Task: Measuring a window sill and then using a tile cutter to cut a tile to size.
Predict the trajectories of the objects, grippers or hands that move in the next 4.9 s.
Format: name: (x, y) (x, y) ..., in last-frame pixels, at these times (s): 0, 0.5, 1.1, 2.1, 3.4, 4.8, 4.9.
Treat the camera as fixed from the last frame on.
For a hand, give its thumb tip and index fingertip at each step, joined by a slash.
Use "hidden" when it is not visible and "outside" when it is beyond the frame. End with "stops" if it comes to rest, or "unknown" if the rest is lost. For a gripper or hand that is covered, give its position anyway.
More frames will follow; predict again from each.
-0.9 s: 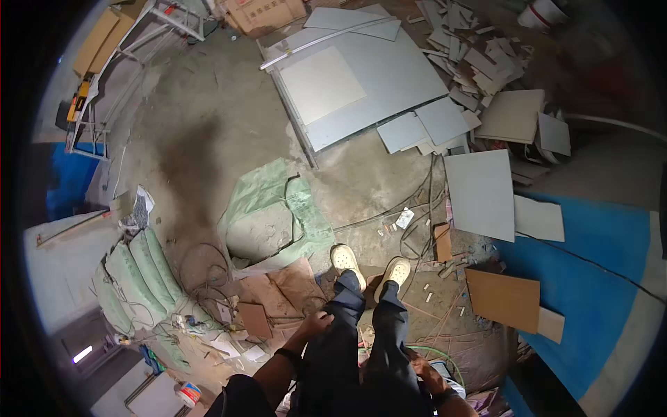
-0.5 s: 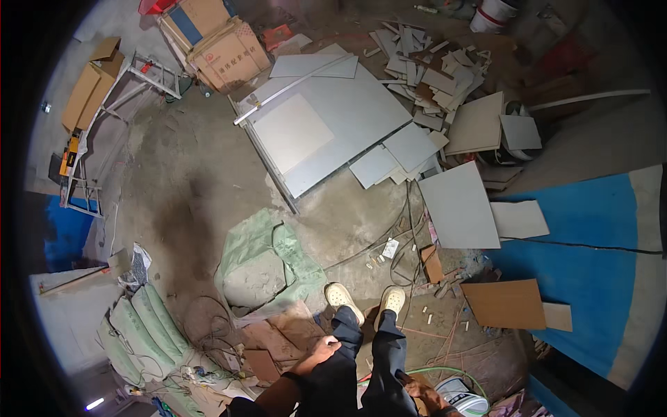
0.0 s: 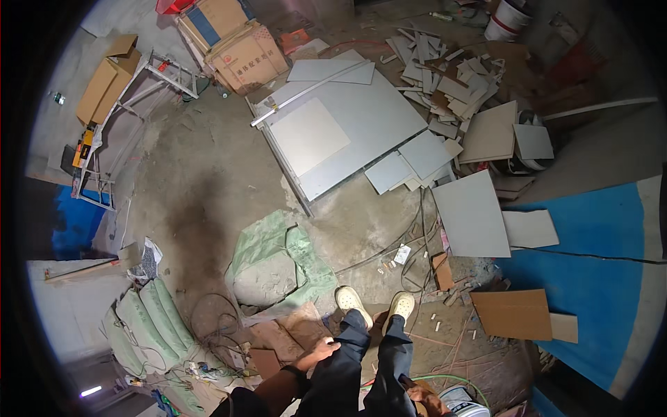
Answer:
right hand: (398, 388)/(397, 377) (400, 390)/(399, 381) (410, 401)/(412, 393) (418, 410)/(415, 402) (398, 372)/(408, 355) (395, 371)/(409, 356) (393, 372)/(404, 357)

